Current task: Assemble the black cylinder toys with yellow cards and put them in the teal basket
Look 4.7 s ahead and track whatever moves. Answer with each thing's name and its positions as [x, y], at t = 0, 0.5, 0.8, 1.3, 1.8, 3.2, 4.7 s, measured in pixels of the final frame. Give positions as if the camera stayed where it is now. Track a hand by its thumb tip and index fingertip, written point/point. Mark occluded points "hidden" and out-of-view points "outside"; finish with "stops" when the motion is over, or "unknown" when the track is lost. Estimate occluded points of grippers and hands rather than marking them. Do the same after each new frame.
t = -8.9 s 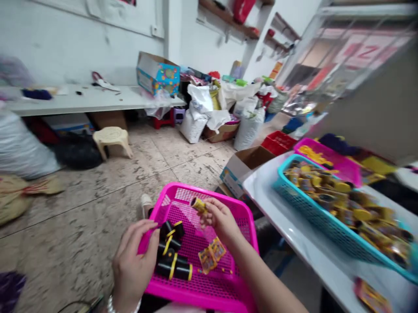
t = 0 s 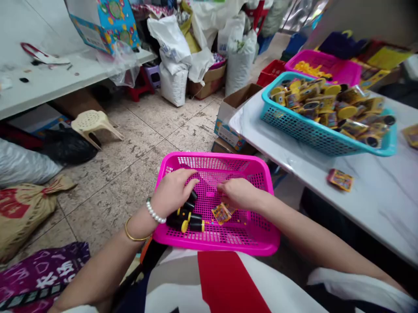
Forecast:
yellow printed card: [227, 209] [213, 190] [206, 188] [201, 186] [194, 185] [194, 187] [184, 179]
left hand: [197, 179]/[200, 172] [203, 198]/[204, 191] [200, 198]/[198, 189] [200, 197]/[199, 189] [192, 185]/[192, 187] [190, 190]/[186, 189] [181, 180]/[181, 180]
right hand: [223, 195]/[222, 194] [227, 193]/[225, 192] [219, 189]/[214, 183] [216, 182]/[211, 181] [197, 180]/[194, 172] [197, 188]/[198, 195] [199, 176]/[199, 170]

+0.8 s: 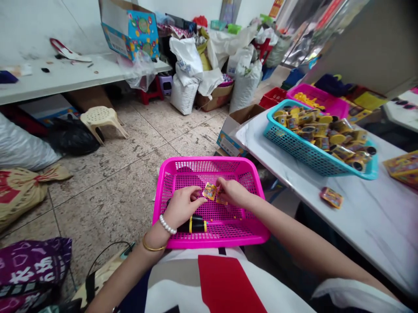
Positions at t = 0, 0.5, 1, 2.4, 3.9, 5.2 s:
black cylinder toy with yellow base: hidden hidden hidden hidden [205, 176] [207, 184]
yellow printed card: [210, 191] [206, 189] [203, 185] [202, 187] [193, 179] [199, 182]
left hand: [206, 199]/[204, 190] [206, 197]/[205, 191] [201, 185]/[200, 187] [200, 188]/[194, 188] [192, 179]/[190, 180] [191, 178]/[187, 172]
right hand: [221, 195]/[217, 188] [220, 186]/[214, 186] [207, 180]/[204, 174] [205, 189]/[203, 196] [209, 177]/[208, 172] [202, 189]/[208, 180]

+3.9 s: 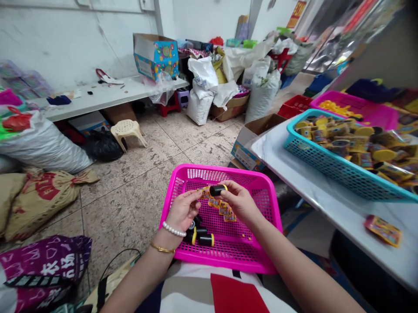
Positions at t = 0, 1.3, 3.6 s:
black cylinder toy with yellow base: [217, 190] [220, 198] [221, 206]
yellow printed card: [205, 192] [211, 196] [219, 206]
left hand: [204, 192]/[202, 192] [203, 191]/[199, 185] [224, 199]/[220, 203]
right hand: [222, 192]/[221, 186] [214, 203]/[221, 194] unknown

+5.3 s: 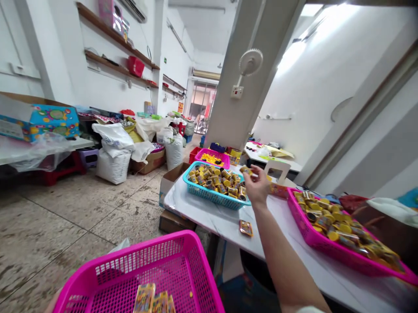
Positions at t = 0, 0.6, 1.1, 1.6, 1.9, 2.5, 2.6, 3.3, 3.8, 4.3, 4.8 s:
yellow printed card: [144, 298] [144, 298] [144, 298] [137, 299] [134, 303] [134, 301] [131, 302] outside [117, 299] [114, 303] [116, 304]
right hand: [244, 172]/[250, 166] [232, 171]/[233, 168] unknown

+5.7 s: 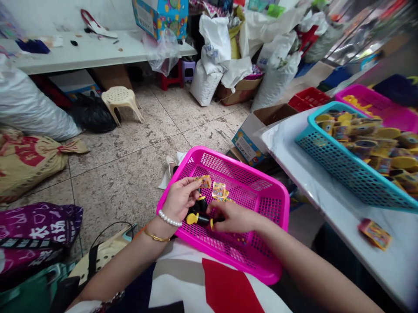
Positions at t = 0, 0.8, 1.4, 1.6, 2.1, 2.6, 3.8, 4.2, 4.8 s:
black cylinder toy with yellow base: [216, 223] [220, 183] [218, 188] [216, 189] [213, 181] [212, 186] [346, 146] outside hidden
yellow printed card: [204, 181] [208, 183] [210, 185] [208, 186] [210, 180] [208, 183] [342, 144] outside hidden
left hand: [204, 181]/[200, 182] [205, 181]/[204, 181] [211, 182]/[210, 182] [215, 189]/[212, 186] [220, 186]/[217, 183] [217, 179]/[212, 185] unknown
right hand: [214, 226]/[208, 216] [221, 188]/[225, 179] [219, 195]/[222, 183] [221, 195]/[218, 185] [217, 191]/[221, 186] [217, 193]/[217, 183] [334, 156]/[345, 145] [414, 143]/outside [217, 186]/[216, 186]

